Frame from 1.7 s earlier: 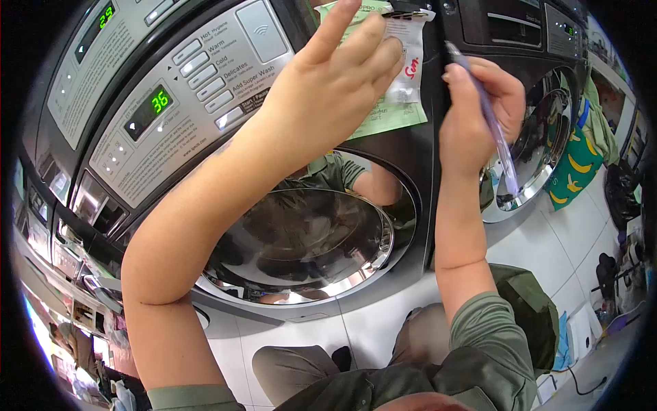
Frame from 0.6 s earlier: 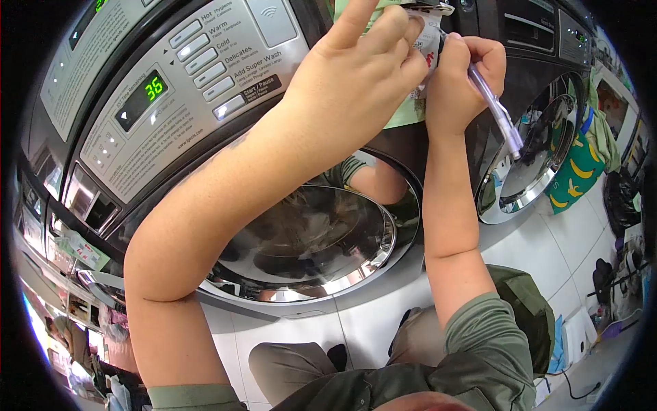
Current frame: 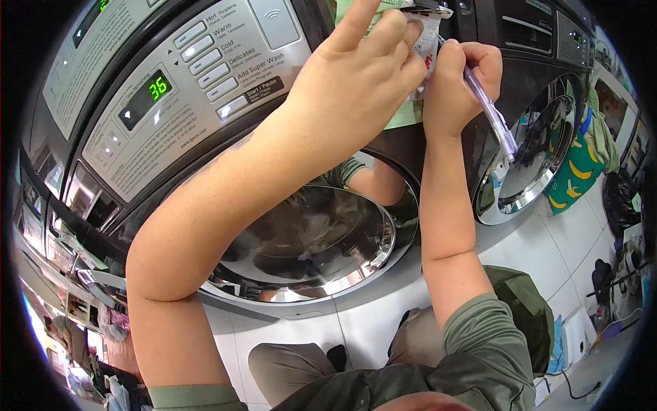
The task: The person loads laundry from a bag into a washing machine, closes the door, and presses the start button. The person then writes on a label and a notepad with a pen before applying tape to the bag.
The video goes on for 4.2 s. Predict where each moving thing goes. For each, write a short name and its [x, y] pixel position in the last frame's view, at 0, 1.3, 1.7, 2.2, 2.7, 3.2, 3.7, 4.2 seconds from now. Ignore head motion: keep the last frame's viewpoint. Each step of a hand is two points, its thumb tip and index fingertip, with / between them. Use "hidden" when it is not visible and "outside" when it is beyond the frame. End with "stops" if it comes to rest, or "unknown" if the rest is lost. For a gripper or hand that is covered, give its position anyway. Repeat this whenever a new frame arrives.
purple pen: [486, 102] outside [532, 408] [535, 401] [539, 390] [515, 386] [500, 390] [502, 389]
blue spiral notepad with yellow clip: hidden [547, 395] [545, 402] outside [518, 377] [512, 355] stops
left hand: [402, 79]/[410, 45] [487, 280]/[490, 274] [468, 277]/[469, 272] [487, 296]/[487, 291] [517, 376]/[513, 372] [508, 359]/[508, 354] stops
right hand: [451, 42]/[458, 57] [529, 405]/[523, 406] [517, 397]/[514, 400] outside [534, 385]/[535, 382] [512, 370]/[520, 368] [505, 368]/[507, 373] [507, 369]/[508, 374]

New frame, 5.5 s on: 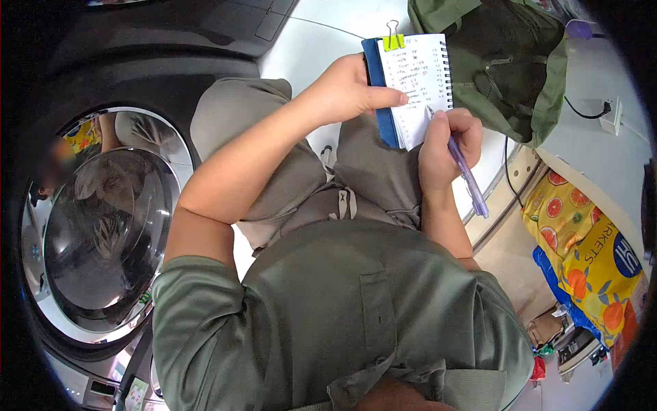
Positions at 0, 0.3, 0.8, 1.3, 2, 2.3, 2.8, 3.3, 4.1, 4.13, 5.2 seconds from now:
purple pen: [459, 161] [456, 159] [478, 163] [468, 157] [478, 153] [522, 177] [511, 207] hidden hidden hidden hidden
blue spiral notepad with yellow clip: [411, 88] [412, 87] [410, 90] [405, 91] [409, 89] [484, 129] [519, 184] [521, 164] [540, 178] [540, 178] hidden
olive green tote bag: [495, 64] [495, 64] [495, 64] [495, 64] [495, 64] [495, 64] [495, 64] [495, 64] [466, 56] [471, 57] [397, 37]
left hand: [408, 101]/[406, 87] [406, 100]/[406, 85] [403, 100]/[402, 85] [404, 101]/[403, 87] [402, 101]/[402, 86] [452, 129]/[460, 105] [446, 47]/[448, 32] [412, 31]/[421, 22] outside outside [218, 159]/[218, 135]
right hand: [441, 114]/[446, 125] [438, 111]/[443, 125] [457, 112]/[462, 124] [448, 109]/[452, 122] [459, 110]/[463, 123] [512, 134]/[497, 125] [515, 188]/[514, 185] [524, 171]/[524, 175] [544, 119]/[548, 115] [540, 109]/[543, 100] [357, 196]/[339, 176]

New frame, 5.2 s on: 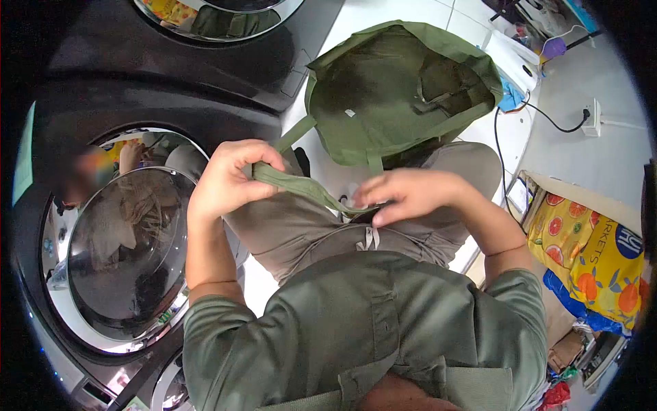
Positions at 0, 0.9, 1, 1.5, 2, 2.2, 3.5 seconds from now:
olive green tote bag: [400, 98] [387, 94] [393, 92] [388, 97] [403, 116] [400, 115] [374, 133]
left hand: [273, 188]/[275, 170] [258, 186]/[260, 167] [262, 187]/[262, 168] [244, 236]/[245, 221] [233, 272]/[236, 263] [217, 258]/[218, 250] [354, 130]/[355, 125]
right hand: [379, 223]/[363, 209] [436, 85]/[447, 81] [434, 88]/[444, 88] [424, 58]/[425, 63] [505, 112]/[510, 111] [497, 109]/[497, 109] [454, 125]/[442, 110]

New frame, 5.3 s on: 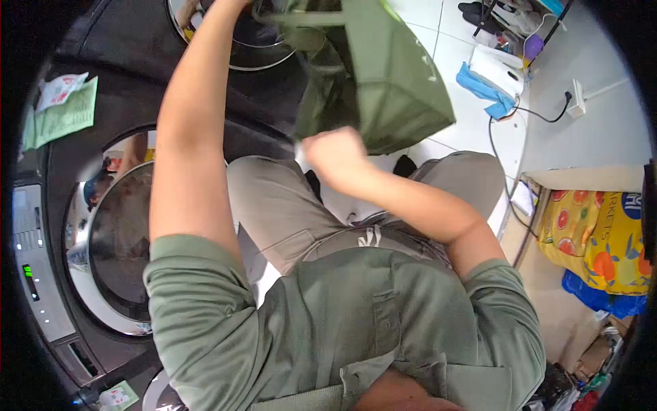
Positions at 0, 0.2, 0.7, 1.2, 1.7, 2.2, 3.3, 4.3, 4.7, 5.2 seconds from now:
olive green tote bag: hidden [352, 96] [357, 95] [364, 86] [383, 75] [359, 85] [368, 88] [351, 104] stops

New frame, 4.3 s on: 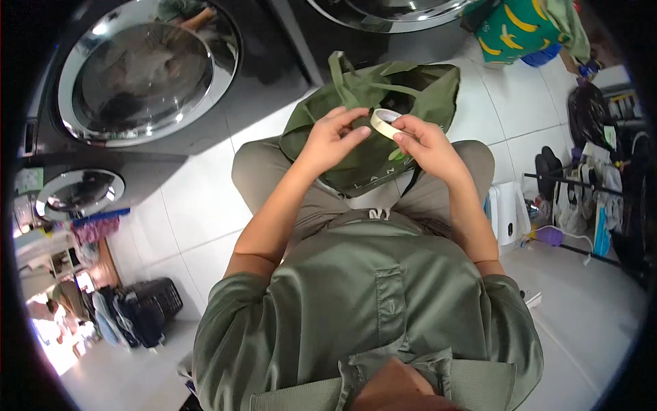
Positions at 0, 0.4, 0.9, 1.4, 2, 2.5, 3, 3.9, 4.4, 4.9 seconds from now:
roll of masking tape: [389, 123] [381, 120] [398, 113] [401, 112] [378, 115] [376, 117] [378, 122] [391, 133] [387, 136] [386, 119]
strip of masking tape: hidden hidden [379, 120] [373, 110] [365, 119] [367, 120] [365, 123] [382, 131] [380, 134] [374, 125]
left hand: [365, 129]/[365, 114] [362, 127]/[359, 118] [370, 123]/[369, 118] [366, 119]/[361, 97] [372, 129]/[372, 108] [366, 119]/[368, 109] [358, 124]/[353, 118] [375, 129]/[371, 135] [376, 133]/[363, 141] [369, 127]/[360, 132]
right hand: [396, 138]/[392, 136] [377, 134]/[382, 130] [394, 118]/[397, 111] [404, 106]/[407, 102] [378, 117]/[379, 115] [370, 122]/[382, 111] [376, 124]/[382, 119] [382, 127]/[385, 123] [383, 136]/[379, 123] [382, 124]/[384, 108]

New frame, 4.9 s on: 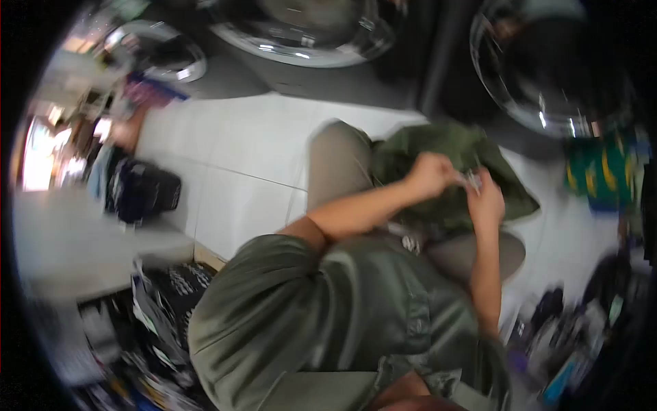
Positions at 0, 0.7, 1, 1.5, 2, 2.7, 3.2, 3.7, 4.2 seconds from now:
roll of masking tape: [475, 182] [475, 190] [475, 189] hidden hidden hidden [584, 336] hidden hidden
strip of masking tape: [462, 180] [462, 185] [462, 184] hidden hidden hidden [487, 209] [481, 212] [473, 210]
left hand: [458, 178]/[447, 177] [458, 181]/[445, 183] [456, 180]/[443, 182] [459, 194]/[464, 178] [463, 197]/[463, 196] [468, 193]/[465, 192] [488, 214]/[480, 213] [482, 210]/[479, 214] [474, 207]/[472, 212]
right hand: [468, 183]/[477, 172] [470, 189]/[478, 184] [472, 187]/[476, 182] [468, 193]/[469, 190] [473, 199]/[476, 198] [475, 197]/[478, 193] [580, 332]/[587, 336] unknown

